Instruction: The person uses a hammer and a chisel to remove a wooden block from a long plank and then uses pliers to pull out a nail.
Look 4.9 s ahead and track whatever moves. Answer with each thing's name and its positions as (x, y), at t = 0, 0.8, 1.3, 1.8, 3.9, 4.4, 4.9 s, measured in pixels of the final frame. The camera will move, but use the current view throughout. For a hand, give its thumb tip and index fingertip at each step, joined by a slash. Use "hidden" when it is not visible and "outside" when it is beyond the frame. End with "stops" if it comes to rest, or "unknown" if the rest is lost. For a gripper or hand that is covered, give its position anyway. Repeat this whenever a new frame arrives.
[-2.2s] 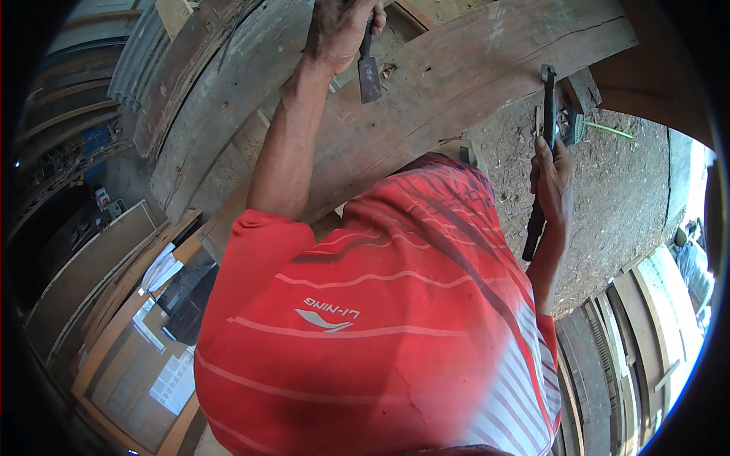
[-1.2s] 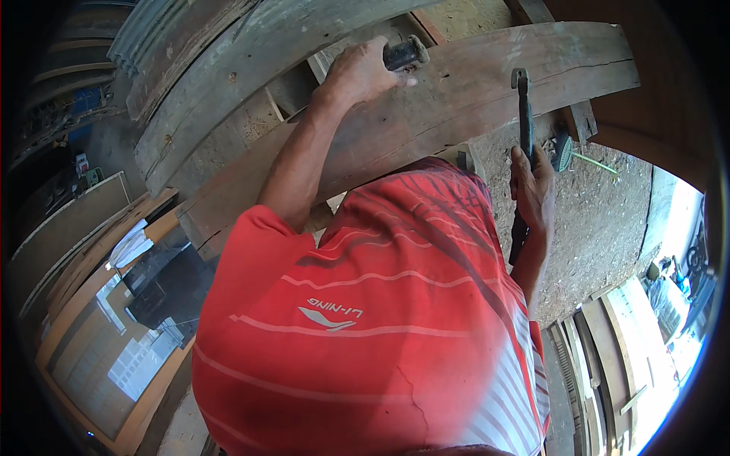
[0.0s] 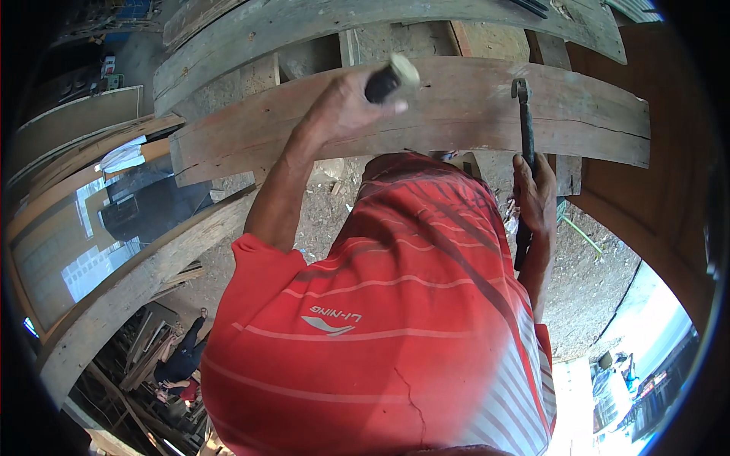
claw hammer with black handle: (528, 157) (528, 156) (514, 138) (495, 121) (254, 56) (430, 54) (470, 101)
chisel with black handle: (365, 98) (328, 49) (325, 63) (326, 69) (335, 60) (336, 85) (274, 90)
left hand: (403, 100)/(392, 84) (304, 17)/(312, 30) (298, 32)/(305, 43) (300, 42)/(310, 52) (332, 32)/(333, 42) (305, 72)/(317, 73) (282, 45)/(284, 57)
right hand: (519, 157)/(522, 166) (520, 157)/(522, 170) (509, 143)/(519, 156) (493, 127)/(508, 141) (324, 26)/outside (450, 67)/(477, 75) (469, 104)/(479, 90)

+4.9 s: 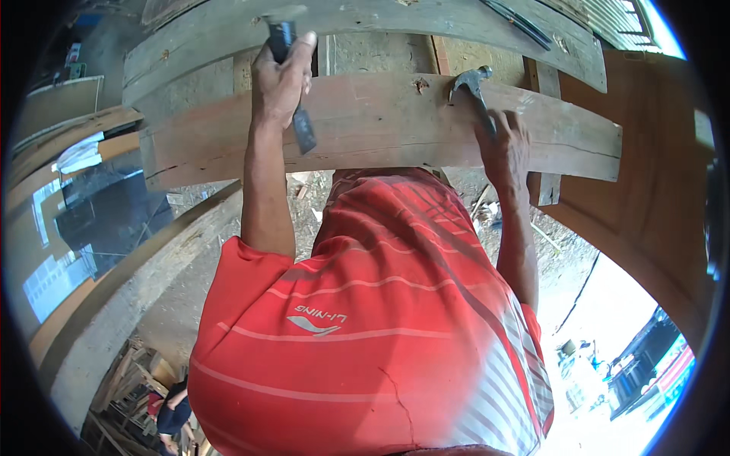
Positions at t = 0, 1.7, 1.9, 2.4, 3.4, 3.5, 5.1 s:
claw hammer with black handle: (490, 125) (486, 132) (486, 132) (486, 132) (486, 132) (486, 132) (453, 161)
chisel with black handle: (292, 89) (335, 88) (337, 84) (344, 72) (316, 98) (325, 94) (309, 67)
left hand: (312, 38)/(307, 52) (355, 87)/(338, 82) (357, 83)/(340, 80) (359, 78)/(345, 71) (342, 84)/(322, 83) (348, 87)/(326, 86) (345, 74)/(330, 63)
right hand: (478, 124)/(488, 112) (430, 88)/(436, 89) (430, 80)/(443, 86) (424, 77)/(436, 80) (414, 118)/(409, 95) (416, 117)/(418, 92) (465, 153)/(444, 162)

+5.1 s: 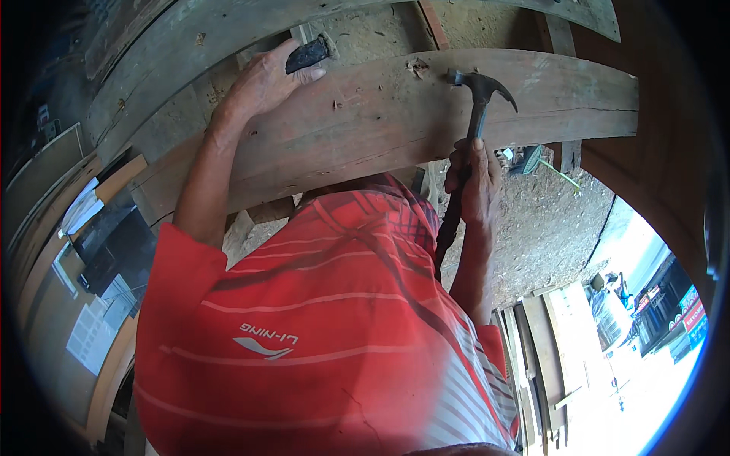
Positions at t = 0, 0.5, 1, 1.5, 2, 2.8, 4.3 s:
claw hammer with black handle: (468, 157) (442, 161) (428, 170) (419, 175) (449, 168) (443, 179) (506, 90)
chisel with black handle: (279, 68) (291, 65) (302, 62) (297, 59) (287, 66) (288, 63) (282, 79)
left hand: (323, 68)/(303, 56) (326, 47)/(299, 61) (332, 40)/(303, 54) (335, 40)/(308, 48) (333, 44)/(305, 50) (331, 42)/(304, 48) (324, 60)/(299, 65)
right hand: (479, 140)/(456, 149) (461, 131)/(440, 145) (457, 124)/(435, 131) (432, 131)/(423, 136) (434, 183)/(430, 185) (431, 178)/(408, 182) (500, 105)/(515, 86)

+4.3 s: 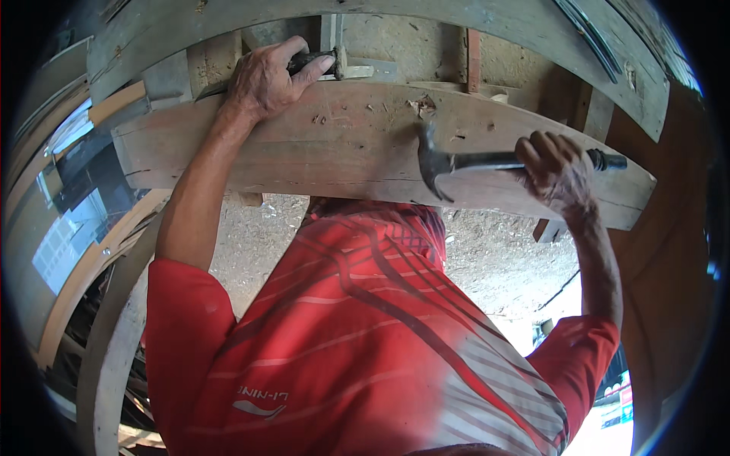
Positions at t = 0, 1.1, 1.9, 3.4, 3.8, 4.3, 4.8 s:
claw hammer with black handle: (513, 161) (528, 107) (530, 113) (389, 199) (386, 200) (390, 213) (373, 195)
chisel with black handle: (276, 71) hidden (281, 69) (292, 58) (299, 51) stops
left hand: (327, 61)/(301, 57) (333, 57)/(292, 65) (331, 64)/(299, 61) (352, 75)/(324, 50) (349, 72)/(329, 43) (352, 72)/(332, 46) (349, 74)/(327, 48)
right hand: (502, 167)/(526, 154) (520, 119)/(544, 91) (523, 115)/(541, 97) (415, 191)/(390, 192) (409, 192)/(382, 189) (407, 196)/(382, 188) (405, 185)/(379, 185)

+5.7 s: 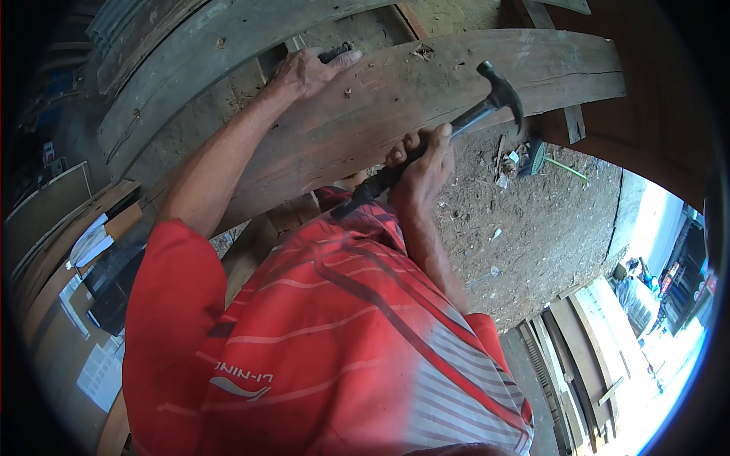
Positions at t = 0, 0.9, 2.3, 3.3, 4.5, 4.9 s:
claw hammer with black handle: (433, 139) (429, 115) (479, 15) (499, 62) (561, 103) (608, 123)
chisel with black handle: (308, 64) (304, 65) (293, 78) (323, 65) (324, 57) (324, 57)
left hand: (358, 60)/(327, 65) (355, 60)/(326, 61) (337, 48)/(307, 74) (334, 46)/(307, 70) (332, 41)/(296, 43) (335, 38)/(310, 53)
right hand: (442, 123)/(415, 133) (439, 97)/(419, 112) (483, 32)/(490, 18) (502, 74)/(491, 66) (520, 108)/(516, 107) (585, 137)/(556, 105)

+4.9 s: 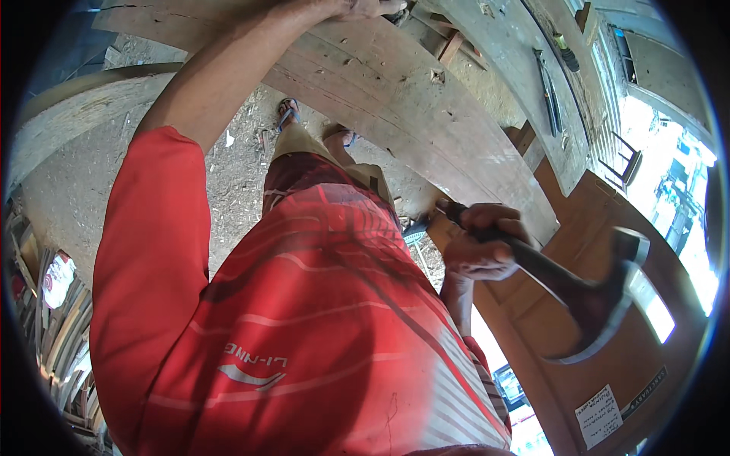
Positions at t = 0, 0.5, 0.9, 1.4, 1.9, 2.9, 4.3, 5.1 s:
claw hammer with black handle: (525, 256) (469, 182) (404, 154) (381, 150) (387, 144) (410, 153) (479, 87) (497, 55)
chisel with black handle: (376, 7) outside outside outside outside outside outside outside
left hand: (403, 5)/outside (407, 24)/(384, 1) (402, 38)/(379, 7) (399, 37)/(378, 8) (412, 32)/(385, 4) (407, 26)/(384, 0) (416, 22)/(432, 6) outside
right hand: (499, 248)/(494, 208) (451, 194)/(439, 185) (390, 154)/(377, 160) (371, 148)/(367, 156) (382, 139)/(371, 154) (398, 152)/(386, 160) (476, 91)/(481, 97) (540, 108)/(551, 94)

